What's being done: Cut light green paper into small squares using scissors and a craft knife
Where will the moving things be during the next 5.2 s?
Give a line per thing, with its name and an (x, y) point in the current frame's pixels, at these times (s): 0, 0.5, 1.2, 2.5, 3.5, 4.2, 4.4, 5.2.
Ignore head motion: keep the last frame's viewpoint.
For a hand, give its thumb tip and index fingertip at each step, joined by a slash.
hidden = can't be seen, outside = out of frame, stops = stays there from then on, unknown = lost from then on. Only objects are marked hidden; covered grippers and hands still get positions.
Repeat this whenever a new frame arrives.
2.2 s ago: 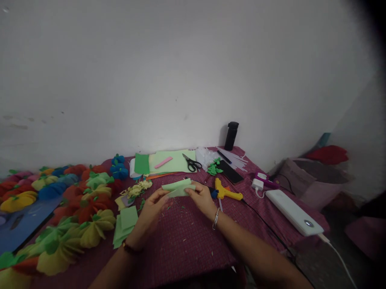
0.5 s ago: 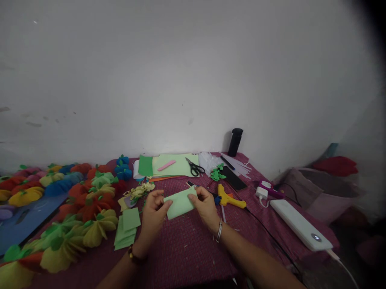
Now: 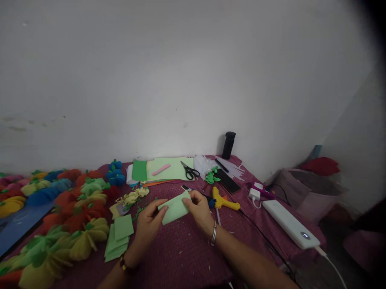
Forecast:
light green paper piece: (175, 208) (176, 208) (177, 214) (142, 197) (151, 197) stops
blue and black craft knife: (207, 200) (207, 200) (207, 200) (182, 197) (180, 200) (180, 199) (181, 199) (179, 202)
left hand: (166, 207)/(167, 202) (164, 206)/(166, 211) (171, 210)/(167, 218) (141, 195)/(141, 189) (151, 197)/(149, 198) (150, 198)/(148, 193) (154, 200)/(149, 194) (156, 201)/(152, 194)
right hand: (184, 200)/(188, 203) (184, 200)/(189, 203) (183, 200)/(185, 203) (188, 203)/(182, 190) (185, 207)/(178, 194) (186, 206)/(178, 194) (186, 206)/(179, 193) (185, 208)/(177, 196)

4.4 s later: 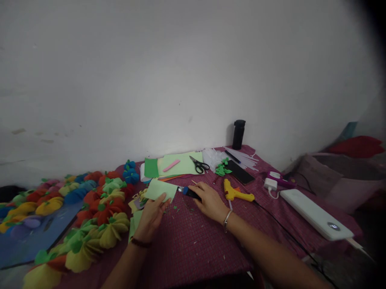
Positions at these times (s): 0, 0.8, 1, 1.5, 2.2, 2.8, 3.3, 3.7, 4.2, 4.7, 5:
light green paper piece: (162, 191) (163, 192) (164, 193) (167, 194) (168, 194) (172, 197) (174, 199) (177, 198) (185, 204) (190, 215) (189, 221)
blue and black craft knife: (191, 193) (188, 196) (188, 197) (189, 196) (190, 195) (190, 194) (195, 184) (201, 186) (209, 190) stops
left hand: (165, 195)/(161, 190) (167, 196)/(163, 190) (169, 197)/(165, 190) (171, 199)/(169, 194) (165, 192)/(168, 195) (169, 194)/(172, 194) (171, 195)/(174, 198) (179, 203)/(181, 202) (186, 208)/(188, 206) (187, 214)/(187, 215) (182, 206)/(180, 212)
right hand: (197, 199)/(188, 188) (196, 201)/(186, 191) (196, 203)/(186, 192) (196, 203)/(186, 192) (196, 201)/(187, 190) (196, 200)/(188, 188) (200, 192)/(195, 180) (204, 189)/(200, 182) (187, 202)/(191, 201) (185, 207)/(189, 206) (184, 213)/(189, 213)

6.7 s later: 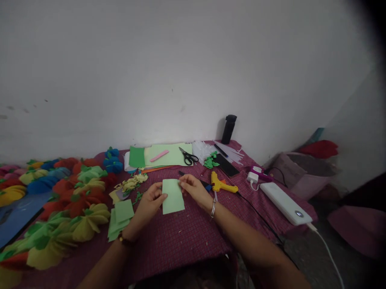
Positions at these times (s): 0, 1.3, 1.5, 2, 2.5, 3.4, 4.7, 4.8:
light green paper piece: (173, 196) (178, 192) (175, 196) (167, 187) (172, 189) (172, 190) (170, 204) (170, 204)
left hand: (169, 193)/(168, 185) (172, 202)/(172, 183) (174, 204)/(175, 189) (170, 195)/(171, 196) (166, 192)/(165, 188) (166, 192)/(169, 187) (171, 199)/(167, 205) (171, 198)/(168, 206)
right hand: (180, 183)/(181, 181) (180, 185)/(178, 186) (178, 189)/(176, 190) (174, 191)/(175, 192) (176, 189)/(177, 191) (176, 189)/(179, 192) (173, 195)/(179, 192) (172, 195)/(177, 192)

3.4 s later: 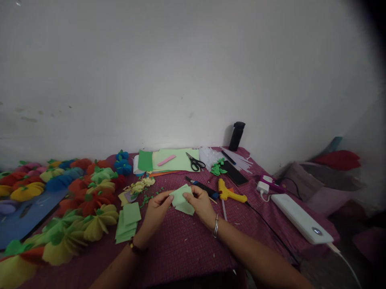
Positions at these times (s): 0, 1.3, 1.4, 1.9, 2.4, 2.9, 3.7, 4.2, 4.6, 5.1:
light green paper piece: (180, 195) (178, 210) (178, 209) (173, 198) (179, 200) (181, 203) (172, 200) (130, 215) stops
light green paper piece: (186, 208) (186, 208) (186, 208) (186, 208) (186, 208) (186, 208) (186, 208) (186, 202) (186, 195) (170, 202)
left hand: (174, 196)/(176, 192) (178, 204)/(174, 211) (179, 204)/(175, 211) (171, 195)/(169, 202) (177, 197)/(175, 204) (179, 199)/(176, 206) (174, 196)/(174, 197) unknown
right hand: (184, 194)/(186, 197) (180, 200)/(186, 198) (180, 200)/(184, 198) (174, 209)/(178, 210) (179, 197)/(184, 200) (183, 193)/(189, 197) (174, 210)/(180, 214) (191, 208)/(187, 196) (191, 200)/(189, 201) (180, 210)/(175, 211)

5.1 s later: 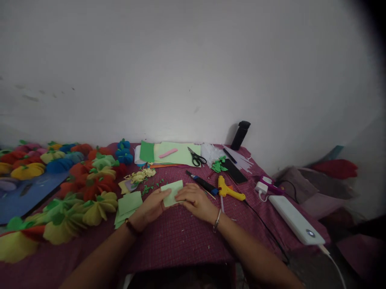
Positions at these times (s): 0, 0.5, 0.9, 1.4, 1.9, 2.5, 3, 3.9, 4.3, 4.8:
light green paper piece: (172, 193) (179, 197) (180, 194) (178, 196) (178, 195) (182, 194) (181, 194) (178, 197) stops
left hand: (173, 189)/(177, 189) (169, 186)/(183, 192) (181, 204)/(185, 195) (178, 196)/(182, 195) (175, 197)/(178, 196) (179, 195)/(179, 201) (172, 195)/(172, 197) (175, 192)/(171, 202) (174, 192)/(174, 198) (173, 191)/(173, 195)
right hand: (180, 201)/(176, 203) (180, 197)/(181, 199) (181, 196)/(182, 200) (181, 197)/(183, 201) (183, 192)/(183, 195) (188, 187)/(189, 191) (188, 188)/(192, 186) (173, 204)/(171, 201) (175, 199)/(177, 201) (182, 190)/(180, 198)

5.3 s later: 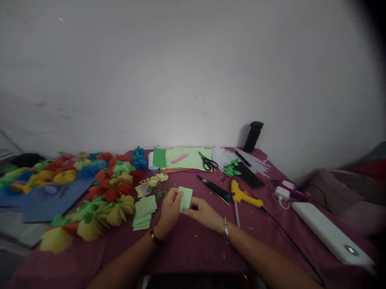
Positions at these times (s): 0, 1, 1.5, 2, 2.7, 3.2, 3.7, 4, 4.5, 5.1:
light green paper piece: (185, 199) (190, 210) (156, 200) (144, 209) stops
dark green paper sheet: (159, 157) (159, 157) (159, 157) (159, 157) (159, 157) (160, 157) (162, 148) (166, 138) (164, 144) (161, 153)
left hand: (182, 193)/(183, 197) (195, 213)/(191, 212) (156, 192)/(160, 189) (147, 187)/(149, 188) (168, 199)/(173, 202) (154, 160)/(151, 161) (156, 152)/(153, 149) (157, 146)/(155, 146) unknown
right hand: (183, 213)/(182, 210) (190, 198)/(198, 207) (189, 207)/(189, 210) (191, 206)/(190, 210) (195, 216)/(191, 217) stops

